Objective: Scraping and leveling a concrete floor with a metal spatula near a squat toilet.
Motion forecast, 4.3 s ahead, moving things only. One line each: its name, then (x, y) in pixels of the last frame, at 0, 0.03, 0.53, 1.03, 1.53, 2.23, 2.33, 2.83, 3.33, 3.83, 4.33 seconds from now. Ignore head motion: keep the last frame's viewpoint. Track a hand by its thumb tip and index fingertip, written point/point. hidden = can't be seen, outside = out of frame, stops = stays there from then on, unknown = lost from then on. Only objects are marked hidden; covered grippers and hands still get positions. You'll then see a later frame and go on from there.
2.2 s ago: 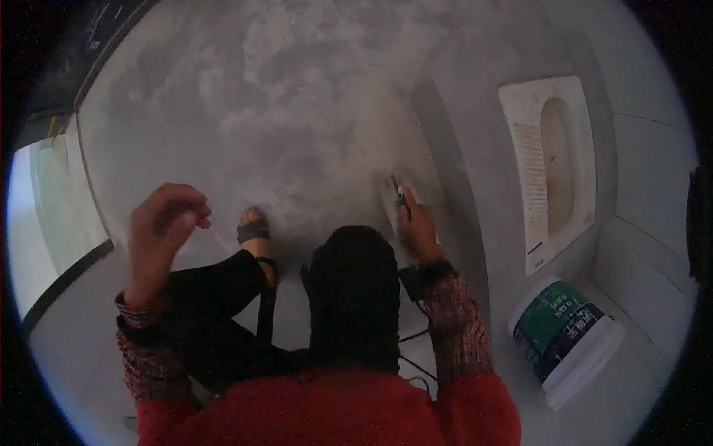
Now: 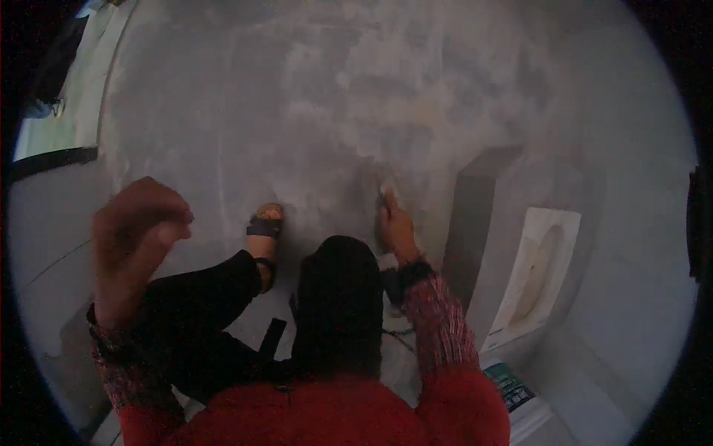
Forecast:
metal trowel with black handle: (384, 206) (389, 207) (377, 162) (349, 157) (342, 124) (390, 113) (373, 137) (389, 204) (360, 212) (337, 198) (311, 204)
left hand: (181, 233)/(187, 209) (178, 234)/(185, 210) (179, 237)/(184, 215) (136, 241)/(142, 211) (159, 251)/(166, 216) (181, 252)/(185, 222) (171, 266)/(173, 238) (144, 220)/(150, 201) (113, 219)/(119, 201) (150, 258)/(152, 232) (142, 322)/(141, 300)
right hand: (390, 186)/(395, 167) (390, 195)/(394, 177) (378, 171)/(383, 148) (358, 158)/(359, 133) (350, 140)/(349, 117) (395, 117)/(404, 99) (389, 149)/(395, 130) (395, 208)/(394, 189) (368, 224)/(360, 207) (346, 217)/(338, 201) (321, 220)/(311, 204)

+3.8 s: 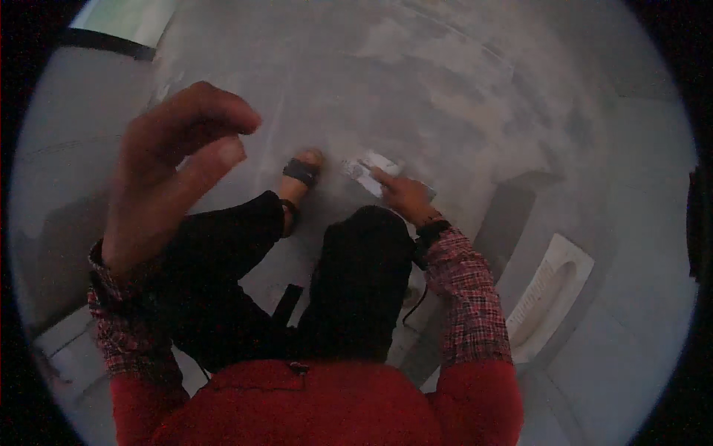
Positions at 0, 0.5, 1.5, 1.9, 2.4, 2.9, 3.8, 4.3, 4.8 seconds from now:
metal trowel with black handle: (381, 178) (355, 180) (276, 204) (272, 215) (341, 244) (368, 254) (476, 309) (485, 319) (487, 342)
left hand: (226, 165)/(235, 138) (177, 253)/(183, 226) (108, 243)/(111, 229) (123, 289)/(126, 269) (250, 365)/(244, 349) (329, 393)/(323, 380) (471, 370)/(468, 363) (512, 363)/(511, 357) (527, 381)/(528, 374)
right hand: (387, 198)/(381, 182) (363, 197)/(354, 179) (283, 219)/(270, 205) (288, 233)/(273, 220) (349, 254)/(333, 241) (377, 264)/(369, 251) (476, 319)/(474, 312) (485, 325)/(486, 317) (484, 344)/(489, 334)

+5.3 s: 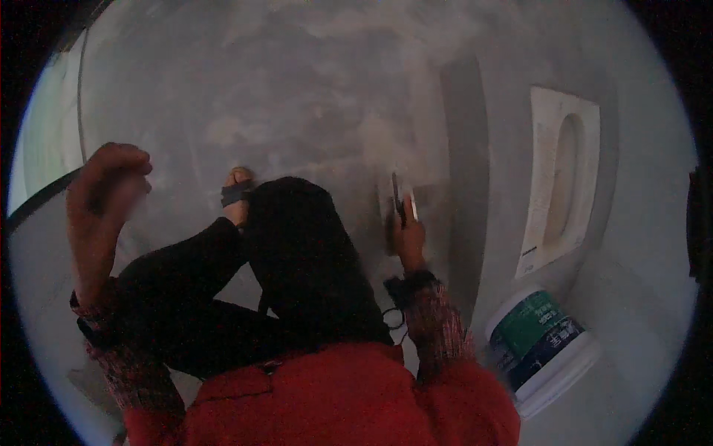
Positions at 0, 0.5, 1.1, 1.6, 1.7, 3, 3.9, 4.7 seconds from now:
metal trowel with black handle: (400, 209) (388, 219) (402, 207) (419, 215) (427, 180) (473, 138) (520, 195) (498, 113)
left hand: (135, 185)/(140, 164) (195, 109)/(204, 91) (217, 78)/(224, 67) (194, 77)/(199, 67) (195, 76)/(202, 66) (183, 63)/(191, 53) (156, 58)/(164, 51) (105, 73)/(112, 60)
right hand: (394, 217)/(404, 196) (388, 224)/(401, 204) (398, 218)/(412, 199) (422, 216)/(434, 196) (429, 196)/(443, 178) (479, 156)/(482, 146) (537, 194)/(544, 173) (513, 102)/(519, 81)

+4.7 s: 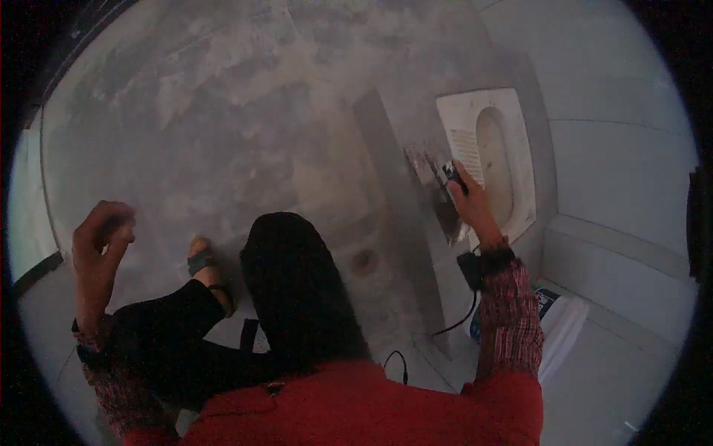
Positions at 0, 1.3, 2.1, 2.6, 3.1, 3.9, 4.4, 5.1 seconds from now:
metal trowel with black handle: (439, 190) (380, 215) (376, 190) (360, 147) (369, 141) (363, 233) (352, 220) (365, 229)
left hand: (126, 232)/(127, 218) (159, 191)/(164, 176) (135, 203)/(140, 187) (126, 204)/(131, 187) (123, 180)/(130, 162) (155, 142)/(165, 126) (158, 133)/(166, 123) (161, 131)/(168, 124)
right hand: (450, 178)/(455, 155) (386, 221)/(392, 202) (380, 188)/(385, 169) (369, 143)/(373, 128) (374, 137)/(379, 120) (363, 233)/(370, 210) (354, 229)/(360, 205) (369, 233)/(379, 212)

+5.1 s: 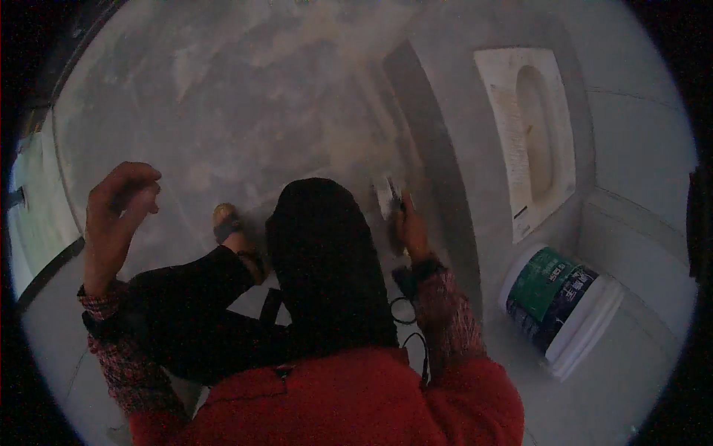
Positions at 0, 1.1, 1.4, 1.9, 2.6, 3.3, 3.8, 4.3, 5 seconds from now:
metal trowel with black handle: (393, 209) (361, 192) (360, 189) (365, 190) (329, 103) outside (331, 47) (320, 17) (299, 6)
left hand: (152, 195)/(156, 183) (146, 212)/(148, 199) (144, 205)/(146, 193) (169, 196)/(172, 181) (147, 119)/(154, 105) (222, 85)/(222, 83) (165, 132)/(166, 132) (150, 115)/(152, 114) (163, 90)/(163, 90)
right hand: (398, 212)/(406, 188) (362, 210)/(365, 187) (363, 206)/(365, 184) (363, 192)/(365, 171) (332, 86)/(335, 69) outside (338, 38)/(341, 28) (321, 7)/outside (297, 4)/outside

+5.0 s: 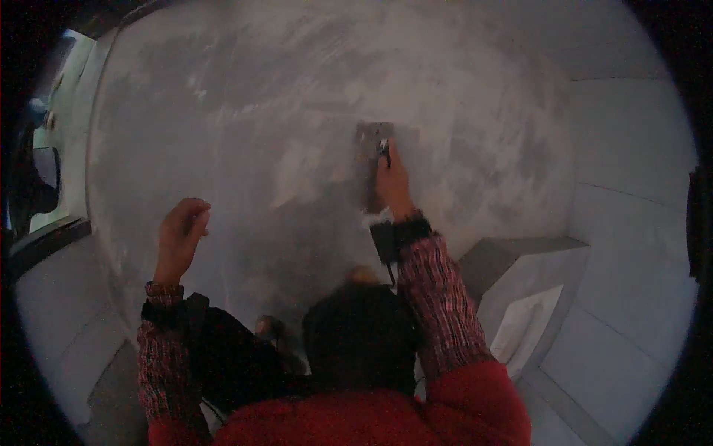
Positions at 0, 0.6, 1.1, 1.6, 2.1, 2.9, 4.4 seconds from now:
metal trowel with black handle: (377, 164) (429, 167) (418, 177) (421, 181) (410, 192) (395, 148) (362, 162)
left hand: (204, 217)/(204, 211) (205, 217)/(206, 212) (186, 210)/(188, 204) (204, 201)/(206, 198) (224, 183)/(226, 180) (222, 120)/(223, 118) (191, 134)/(192, 133)
right hand: (376, 163)/(386, 142) (428, 162)/(434, 151) (430, 166)/(436, 155) (429, 170)/(434, 161) (422, 186)/(428, 172) (407, 141)/(413, 127) (365, 157)/(368, 141)

